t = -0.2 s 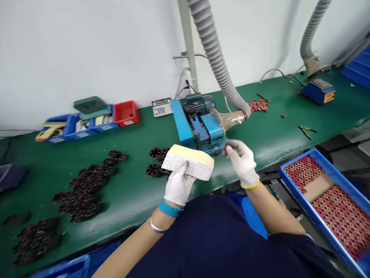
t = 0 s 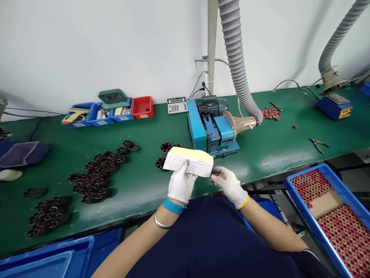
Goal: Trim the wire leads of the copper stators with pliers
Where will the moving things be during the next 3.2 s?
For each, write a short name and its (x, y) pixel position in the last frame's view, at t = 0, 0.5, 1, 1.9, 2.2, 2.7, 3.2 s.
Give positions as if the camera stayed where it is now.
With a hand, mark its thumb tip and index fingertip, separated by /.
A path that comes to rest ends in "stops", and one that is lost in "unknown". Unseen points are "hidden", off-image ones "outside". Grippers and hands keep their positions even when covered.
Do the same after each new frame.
yellow and white paper slip: (188, 161) (174, 165) (173, 164) (151, 179) (129, 201) (179, 187) (259, 151)
left hand: (188, 162)/(187, 155) (175, 163)/(175, 157) (174, 163)/(174, 157) (153, 178)/(154, 171) (126, 197)/(128, 194) (114, 217)/(121, 212) (163, 206)/(167, 201)
right hand: (212, 176)/(212, 170) (196, 175)/(196, 171) (194, 174)/(194, 170) (176, 178)/(179, 176) (159, 197)/(164, 194) (206, 185)/(206, 181) (263, 160)/(262, 158)

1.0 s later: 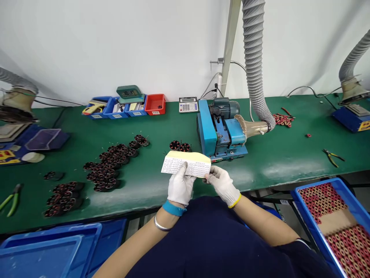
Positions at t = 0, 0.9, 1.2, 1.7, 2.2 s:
yellow and white paper slip: (186, 164) (164, 177) (142, 196) (190, 188) (270, 159)
left hand: (186, 163)/(186, 156) (164, 175)/(166, 169) (138, 191)/(139, 189) (124, 209)/(130, 205) (169, 204)/(174, 199)
right hand: (204, 176)/(204, 171) (186, 178)/(189, 176) (169, 196)/(173, 192) (214, 188)/(214, 184) (273, 168)/(271, 166)

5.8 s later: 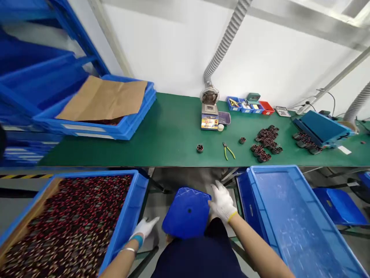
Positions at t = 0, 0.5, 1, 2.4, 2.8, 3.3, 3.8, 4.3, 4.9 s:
blue plastic stool: (187, 212) (192, 192) (195, 179) (189, 190) (189, 190) (189, 190) hidden hidden hidden
right hand: (212, 199)/(213, 184) (205, 164)/(204, 151) (205, 152)/(207, 147) (207, 148)/(208, 145) (204, 148)/(202, 148) (204, 154)/(206, 143) (204, 151)/(203, 151) stops

